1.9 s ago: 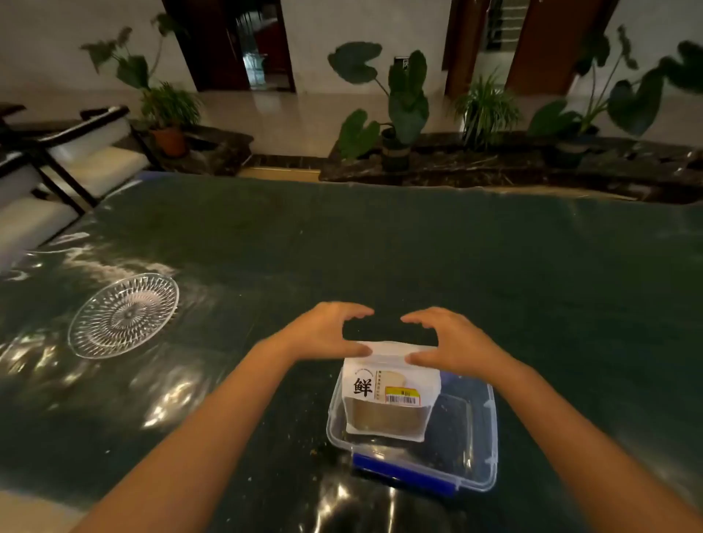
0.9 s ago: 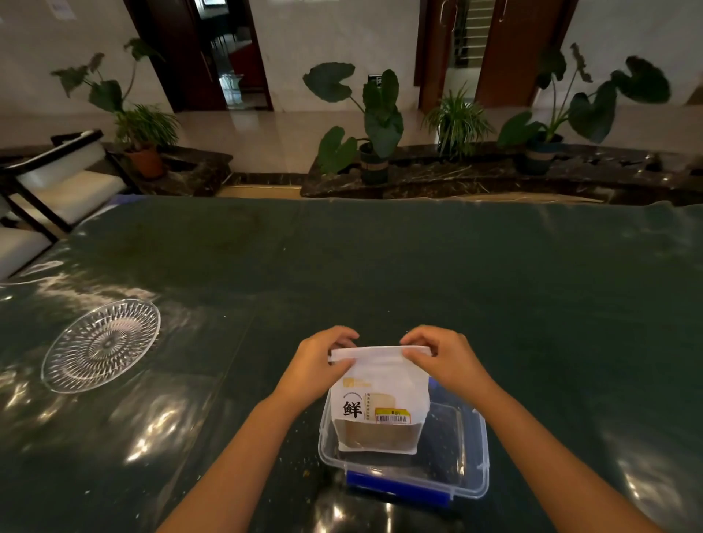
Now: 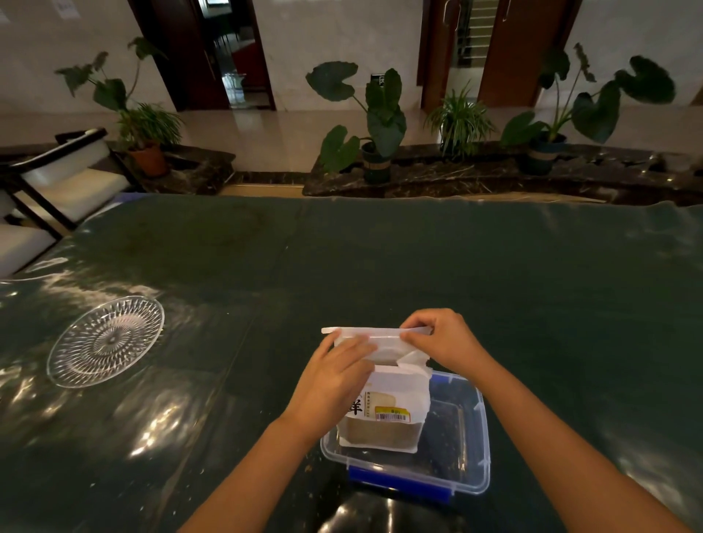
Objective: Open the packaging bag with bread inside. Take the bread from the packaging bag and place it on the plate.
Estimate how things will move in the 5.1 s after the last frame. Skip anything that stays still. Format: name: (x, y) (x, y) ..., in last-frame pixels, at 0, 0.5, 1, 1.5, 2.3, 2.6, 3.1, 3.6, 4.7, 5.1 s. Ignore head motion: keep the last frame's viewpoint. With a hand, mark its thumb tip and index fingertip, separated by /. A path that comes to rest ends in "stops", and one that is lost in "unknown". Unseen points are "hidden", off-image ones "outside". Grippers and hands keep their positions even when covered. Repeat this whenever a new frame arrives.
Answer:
white bread packaging bag: (387, 393) (382, 390) (391, 407) (388, 415) (382, 410) (380, 409) (387, 408) (384, 396) (381, 373) (381, 373)
bread slices with notched top: hidden (383, 379) (383, 379) (383, 379) (364, 379) (366, 382) (375, 381) (392, 357) (116, 347) outside
left hand: (370, 384)/(377, 365) (350, 427)/(362, 415) (359, 449)/(376, 424) (387, 344)/(354, 351) (344, 360)/(348, 369) (345, 361)/(348, 369) (347, 356)/(349, 366) (342, 351)/(345, 358) (118, 359)/(112, 344) outside
right hand: (399, 336)/(397, 336) (404, 313)/(405, 313) (389, 371)/(381, 362) (400, 409)/(377, 339) (372, 389)/(374, 373) (372, 386)/(380, 370) (370, 381)/(383, 374) (409, 336)/(400, 330) (173, 328)/(167, 289) (58, 368)/(58, 336)

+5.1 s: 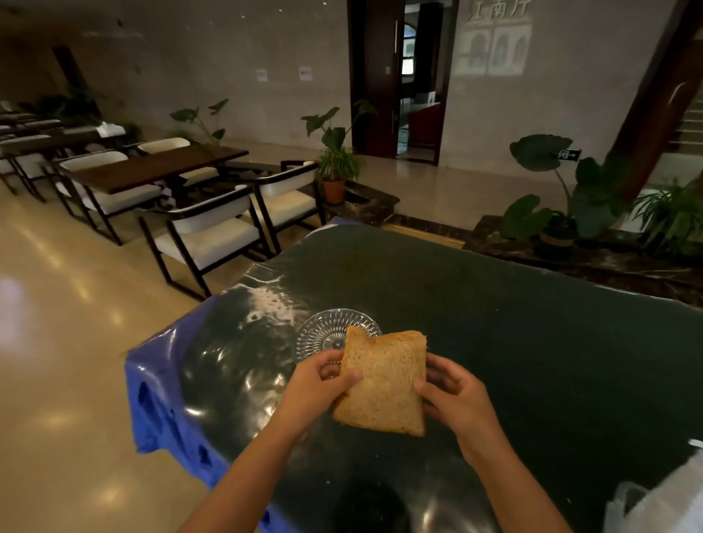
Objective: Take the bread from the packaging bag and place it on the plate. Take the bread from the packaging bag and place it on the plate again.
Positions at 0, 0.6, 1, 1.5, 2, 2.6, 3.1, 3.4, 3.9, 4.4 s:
bread slices with notched top: (382, 381) (350, 320) (356, 323) (358, 325) (352, 319) (353, 332) (350, 324) (353, 329) stops
left hand: (359, 374)/(358, 357) (336, 310)/(339, 303) (343, 312)/(345, 307) (345, 312)/(347, 312) (341, 305)/(342, 304) (337, 321)/(336, 318) (341, 308)/(343, 305) (372, 297)/(376, 290) (521, 394)/(524, 369) outside
right hand: (413, 383)/(418, 354) (365, 319)/(372, 307) (368, 321)/(375, 314) (370, 322)/(375, 320) (365, 314)/(367, 311) (365, 331)/(366, 330) (367, 324)/(375, 323) (390, 306)/(403, 305) (552, 409)/(582, 387) outside

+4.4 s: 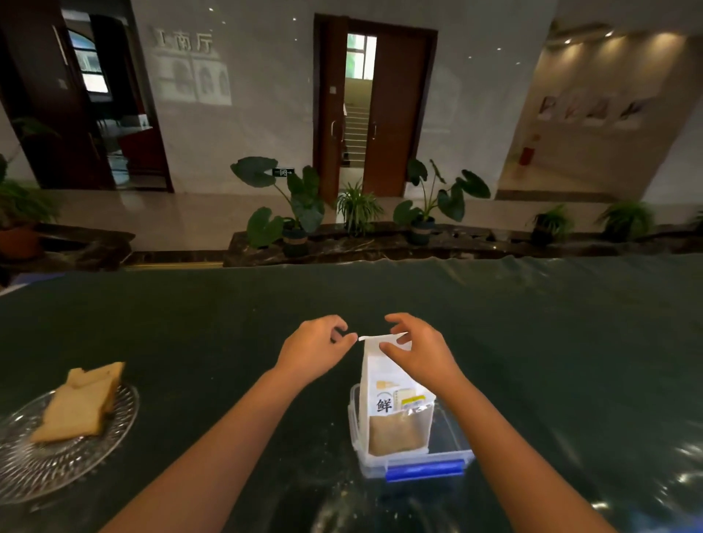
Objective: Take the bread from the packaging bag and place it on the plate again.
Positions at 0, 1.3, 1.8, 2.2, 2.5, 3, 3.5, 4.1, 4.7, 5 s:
white bread packaging bag: (397, 398) (405, 399) (403, 400) (408, 400) (407, 398) (414, 386) (410, 366) (410, 366) hidden hidden
stack of square bread slices: (397, 432) (397, 432) (371, 412) (375, 419) (378, 411) (384, 394) (389, 334) (247, 354) (82, 420) (75, 410)
left hand: (354, 331)/(347, 324) (369, 369)/(373, 380) (372, 373)/(376, 383) (378, 380)/(386, 386) (377, 379)/(384, 388) (375, 371)/(381, 380) (392, 332)/(390, 306) (222, 360)/(228, 351) (25, 411)/(22, 412) (24, 395)/(25, 390)
right hand: (378, 340)/(384, 313) (421, 366)/(413, 371) (381, 396)/(382, 388) (371, 416)/(369, 395) unknown

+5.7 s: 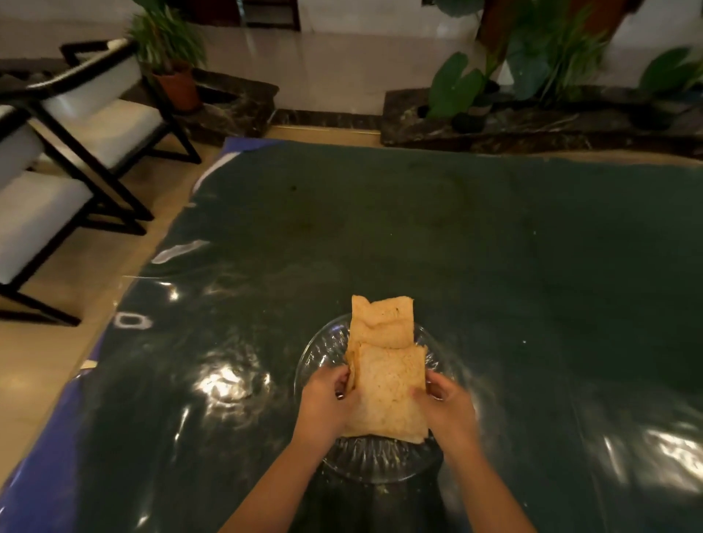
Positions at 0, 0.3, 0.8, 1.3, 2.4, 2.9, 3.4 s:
stack of square bread slices: (386, 391) (378, 386) (380, 387) (378, 415) (372, 424) (373, 410) (373, 411)
left hand: (357, 391)/(358, 383) (352, 380)/(343, 354) (357, 382)/(348, 372) (348, 418)/(345, 414) (352, 408)/(342, 349) (352, 398)/(340, 343) (352, 403)/(355, 354)
right hand: (409, 389)/(414, 370) (404, 382)/(408, 367) (405, 385)/(410, 375) (406, 422)/(410, 410) (390, 401)/(407, 359) (394, 387)/(408, 354) (391, 397)/(399, 357)

